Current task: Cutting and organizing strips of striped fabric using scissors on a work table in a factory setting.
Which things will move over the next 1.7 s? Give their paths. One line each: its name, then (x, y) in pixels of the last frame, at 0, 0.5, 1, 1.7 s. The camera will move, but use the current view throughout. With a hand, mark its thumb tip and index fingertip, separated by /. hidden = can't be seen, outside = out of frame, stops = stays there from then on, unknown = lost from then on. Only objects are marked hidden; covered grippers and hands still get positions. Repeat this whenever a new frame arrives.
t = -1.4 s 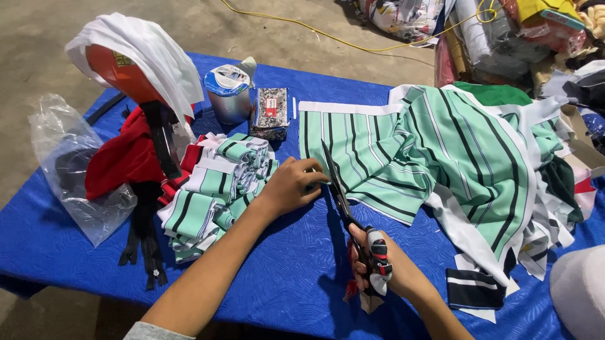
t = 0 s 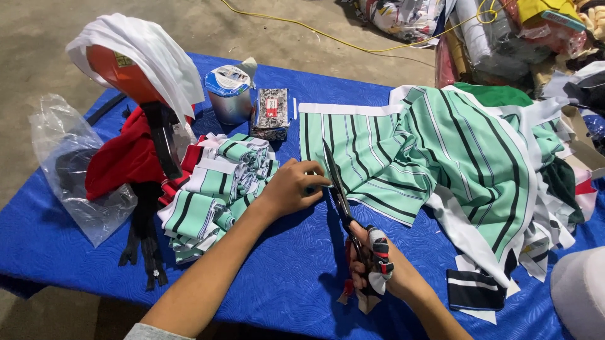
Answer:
left hand: (323, 191)/(329, 186) (323, 192)/(329, 188) (324, 194)/(330, 189) (319, 170)/(299, 162)

